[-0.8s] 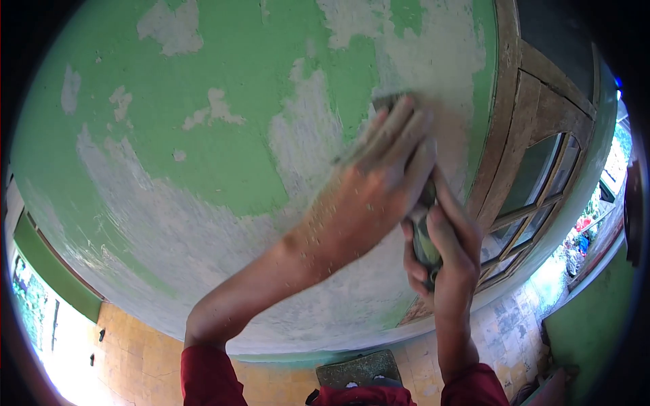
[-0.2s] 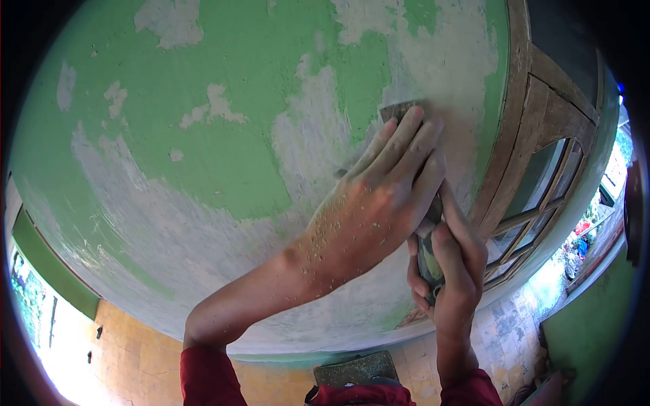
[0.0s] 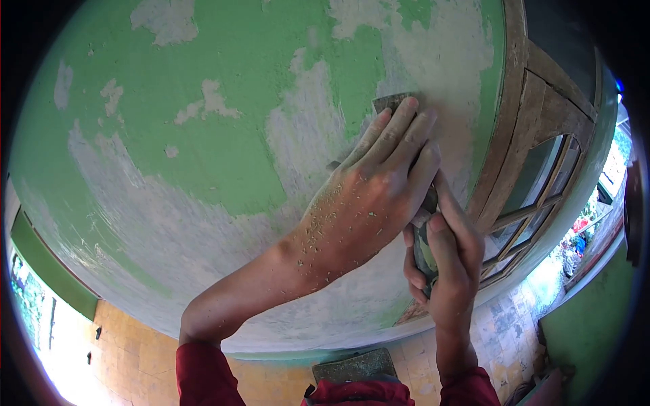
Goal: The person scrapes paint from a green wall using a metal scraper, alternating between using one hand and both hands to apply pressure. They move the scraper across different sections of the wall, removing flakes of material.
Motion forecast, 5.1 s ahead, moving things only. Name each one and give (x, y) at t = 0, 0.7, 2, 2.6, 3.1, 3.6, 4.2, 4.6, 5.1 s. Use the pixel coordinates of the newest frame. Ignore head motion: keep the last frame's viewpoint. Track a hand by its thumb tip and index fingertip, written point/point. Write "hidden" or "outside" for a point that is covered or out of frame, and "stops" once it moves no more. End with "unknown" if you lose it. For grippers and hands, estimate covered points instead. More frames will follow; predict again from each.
metal scraper with green handle: (424, 201) (424, 201) (422, 204) (429, 181) (432, 180) (437, 168) (438, 130) (439, 150) (429, 281)
left hand: (411, 186)/(419, 155) (414, 179)/(417, 153) (413, 174)/(421, 141) (423, 167)/(427, 131) (424, 156)/(431, 126) (419, 129)/(431, 101) (421, 113)/(432, 82) (431, 113)/(444, 84) (360, 320)/(387, 292)
right hand: (439, 217)/(426, 168) (439, 211)/(427, 166) (440, 216)/(428, 167) (449, 193)/(436, 144) (452, 191)/(438, 144) (460, 176)/(441, 126) (461, 142)/(440, 99) (461, 163)/(440, 115) (425, 299)/(430, 279)

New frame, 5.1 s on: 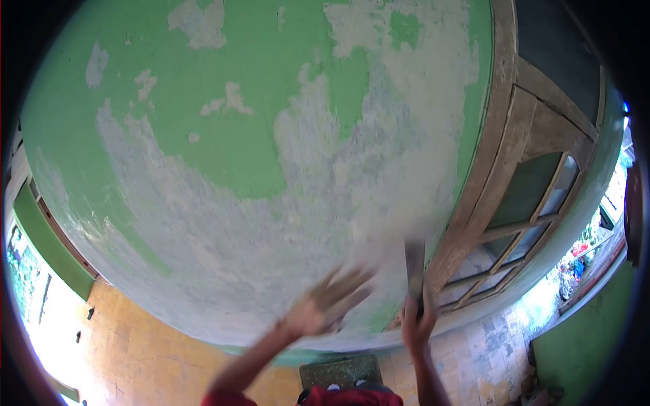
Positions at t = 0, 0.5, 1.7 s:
metal scraper with green handle: (415, 282) hidden (450, 235)
left hand: (345, 309)/(370, 284) (288, 378)/(288, 373) (454, 201)/(452, 224)
right hand: (410, 299)/(416, 281) (410, 383)/(411, 386) (454, 273)/(454, 235)

